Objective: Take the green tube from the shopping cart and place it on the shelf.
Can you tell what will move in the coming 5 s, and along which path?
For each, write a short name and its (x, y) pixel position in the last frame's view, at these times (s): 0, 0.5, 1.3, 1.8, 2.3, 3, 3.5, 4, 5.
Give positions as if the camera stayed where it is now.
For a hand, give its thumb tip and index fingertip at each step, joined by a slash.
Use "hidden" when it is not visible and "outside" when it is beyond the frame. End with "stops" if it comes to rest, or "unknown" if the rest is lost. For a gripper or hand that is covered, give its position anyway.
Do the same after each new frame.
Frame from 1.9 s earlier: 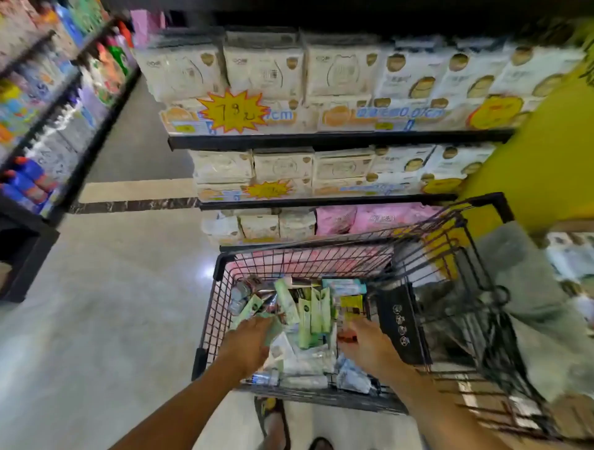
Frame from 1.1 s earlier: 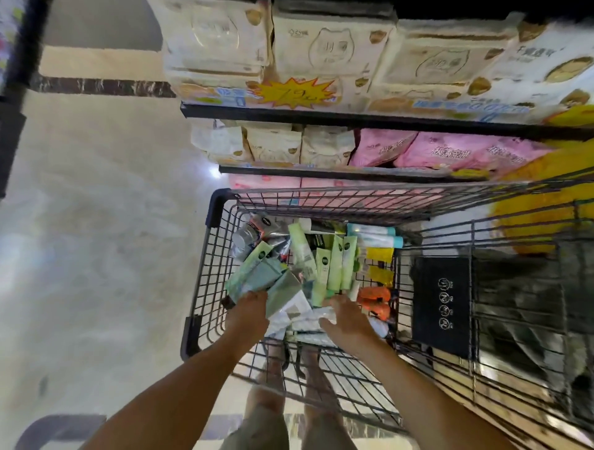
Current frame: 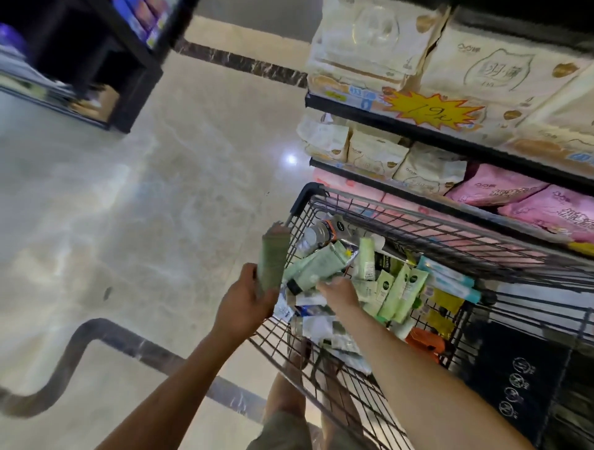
sage green tube with black cap: (273, 263) (257, 272) (85, 262) outside outside outside outside outside outside
sage green tube with black cap: (316, 268) (318, 266) (159, 243) outside outside outside outside outside outside
left hand: (276, 287)/(264, 276) (267, 289)/(254, 272) (119, 282)/(110, 267) outside outside outside outside outside outside
right hand: (318, 283)/(326, 288) (310, 270)/(320, 277) (198, 239)/(199, 233) outside outside outside outside outside outside

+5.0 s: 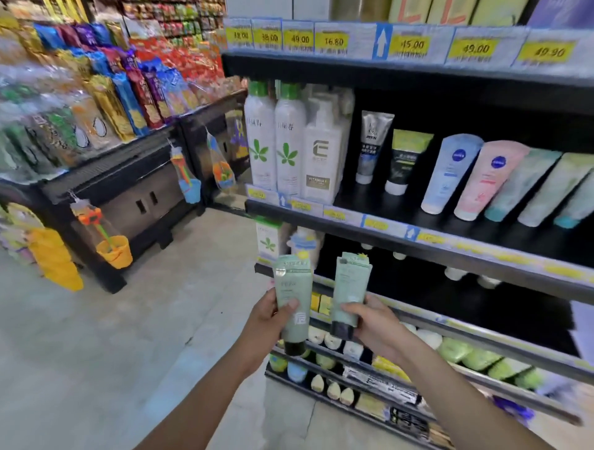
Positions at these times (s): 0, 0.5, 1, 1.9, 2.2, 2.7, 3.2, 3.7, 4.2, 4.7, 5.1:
sage green tube with black cap: (294, 302) (286, 294) (285, 292) (327, 288) (341, 269) (343, 257) (343, 256) (345, 257) (345, 257) hidden hidden
sage green tube with black cap: (349, 295) (347, 254) (345, 248) (352, 242) (352, 242) (352, 242) (352, 242) (352, 242) (352, 242) hidden hidden
left hand: (294, 301)/(297, 289) (286, 294)/(289, 284) (284, 294)/(287, 283) (325, 288)/(329, 278) (310, 284)/(311, 266) (301, 301)/(305, 272) (303, 304)/(305, 272) (339, 321)/(344, 285) outside/(569, 404) outside unknown
right hand: (340, 307)/(341, 293) (340, 257)/(348, 249) (340, 253)/(349, 245) (325, 301)/(325, 287) (337, 285)/(339, 269) (340, 268)/(343, 255) (342, 270)/(345, 259) (389, 308)/(395, 290) outside unknown

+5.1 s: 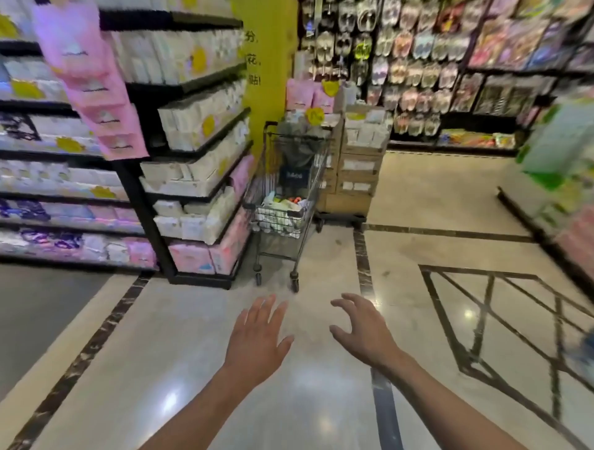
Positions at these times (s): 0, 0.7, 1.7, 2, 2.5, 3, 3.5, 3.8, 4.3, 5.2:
slim light green tube: hidden hidden hidden hidden (269, 173) (269, 173) (261, 182) (259, 175) (254, 154) (304, 181)
slim light green tube: hidden hidden (263, 208) (263, 208) (263, 208) (263, 208) (261, 209) (261, 199) (257, 171) (262, 213)
left hand: (290, 337)/(280, 310) (335, 218)/(331, 205) (285, 179)/(278, 175) (277, 190)/(269, 188) (278, 213)/(271, 212) (278, 206)/(267, 204) (271, 202)/(263, 203) (268, 196)/(259, 196) (259, 176)/(246, 175) (285, 224)/(274, 226)
right hand: (332, 327)/(333, 302) (357, 220)/(357, 215) (297, 170)/(294, 170) (286, 180)/(283, 181) (287, 194)/(286, 198) (281, 199)/(277, 200) (266, 210)/(264, 210) (266, 201)/(264, 202) (257, 174)/(254, 174) (267, 215)/(253, 213)

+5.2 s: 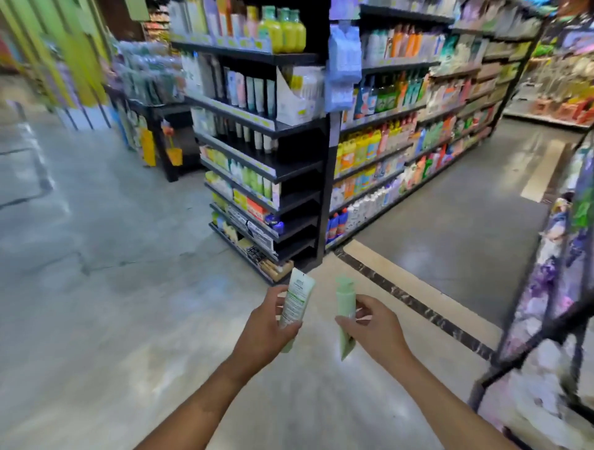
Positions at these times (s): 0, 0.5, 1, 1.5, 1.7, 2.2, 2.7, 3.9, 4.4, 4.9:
slim light green tube: (295, 308) (171, 224) (133, 166) (108, 134) (112, 127) (143, 107) (178, 108) (187, 122) stops
slim light green tube: (346, 316) (223, 230) (174, 179) (148, 145) (149, 138) (170, 119) (195, 122) (228, 130) (233, 133) (234, 134)
left hand: (303, 322)/(292, 287) (177, 241)/(174, 224) (144, 181)/(143, 182) (118, 146)/(122, 147) (121, 138)/(125, 138) (150, 116)/(153, 117) (186, 114)/(190, 113) (193, 126)/(197, 125) stops
right hand: (339, 321)/(347, 302) (216, 234)/(223, 220) (170, 183)/(173, 174) (143, 148)/(150, 142) (144, 141)/(151, 135) (165, 121)/(171, 115) (189, 119)/(198, 120) (225, 131)/(230, 130) (229, 135)/(236, 133) (222, 134)/(229, 132)

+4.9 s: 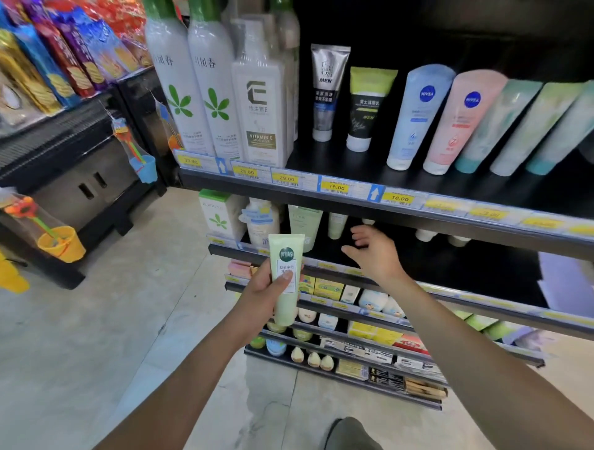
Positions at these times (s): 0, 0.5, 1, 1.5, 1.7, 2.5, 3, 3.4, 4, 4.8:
slim light green tube: (286, 277) (342, 281) (375, 242) (369, 234) (365, 230) (369, 231) (369, 231) hidden hidden hidden
left hand: (288, 273)/(295, 259) (348, 273)/(353, 261) (293, 292)/(292, 256) (288, 294)/(292, 256) (287, 293)/(291, 255) (337, 305)/(342, 262) outside outside unknown
right hand: (343, 249)/(350, 234) (333, 299)/(331, 285) (366, 255)/(371, 244) (361, 253)/(368, 236) (359, 244)/(369, 228) (412, 292)/(428, 268) outside unknown

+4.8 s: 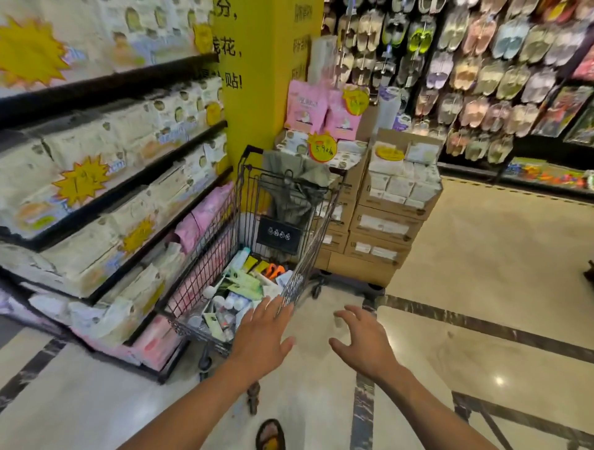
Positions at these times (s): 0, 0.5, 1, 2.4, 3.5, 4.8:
slim light green tube: hidden hidden (239, 263) (228, 288) (202, 258) hidden
slim light green tube: hidden hidden (237, 252) (240, 275) (214, 246) hidden
left hand: (294, 336)/(289, 300) (256, 252)/(250, 238) (239, 268)/(226, 270) (234, 286)/(227, 289) (207, 253)/(204, 265) unknown
right hand: (330, 340)/(335, 313) (281, 238)/(281, 229) (254, 247)/(251, 248) (246, 277)/(244, 273) (218, 245)/(212, 245) unknown

